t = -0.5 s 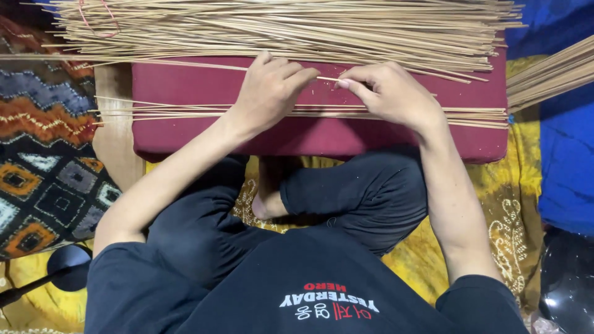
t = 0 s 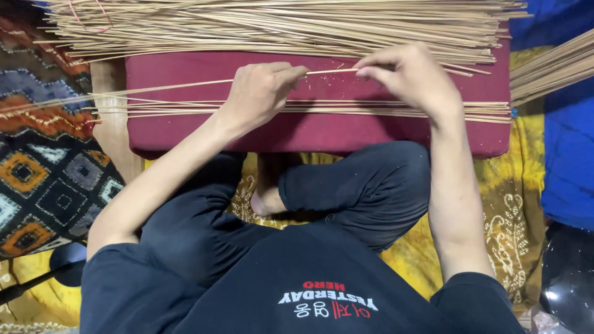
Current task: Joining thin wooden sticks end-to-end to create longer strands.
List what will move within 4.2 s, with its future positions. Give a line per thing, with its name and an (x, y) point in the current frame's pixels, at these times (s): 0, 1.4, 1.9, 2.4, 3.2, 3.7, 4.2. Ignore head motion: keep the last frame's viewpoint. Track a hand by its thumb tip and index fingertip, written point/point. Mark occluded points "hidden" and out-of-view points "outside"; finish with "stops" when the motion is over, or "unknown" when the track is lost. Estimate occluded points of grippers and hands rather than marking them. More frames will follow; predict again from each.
thin wooden stick: (212, 83) (272, 96) (298, 100) hidden hidden hidden hidden
thin wooden stick: hidden hidden hidden hidden hidden (215, 28) (212, 60)
left hand: (296, 75)/(305, 71) (316, 101)/(316, 93) (315, 114)/(314, 98) (319, 94)/(315, 79) (296, 19)/(297, 19) (293, 23)/(295, 13) (305, 53)/(313, 45)
right hand: (358, 75)/(352, 68) (365, 100)/(367, 103) (377, 101)/(380, 103) (371, 45)/(374, 42) (370, 31)/(372, 30) (385, 21)/(374, 17) (353, 50)/(347, 43)

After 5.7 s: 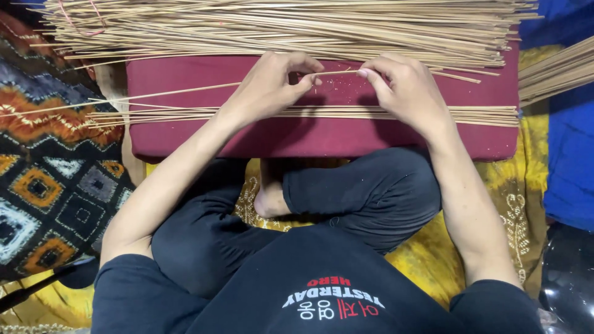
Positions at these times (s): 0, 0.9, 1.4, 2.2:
thin wooden stick: (215, 86) (203, 102) (197, 102) (203, 91)
left hand: (314, 79)/(323, 74) (296, 90)/(309, 92) (301, 87)/(304, 98) (301, 85)/(297, 93)
right hand: (363, 72)/(362, 76) (354, 81)/(354, 81) stops

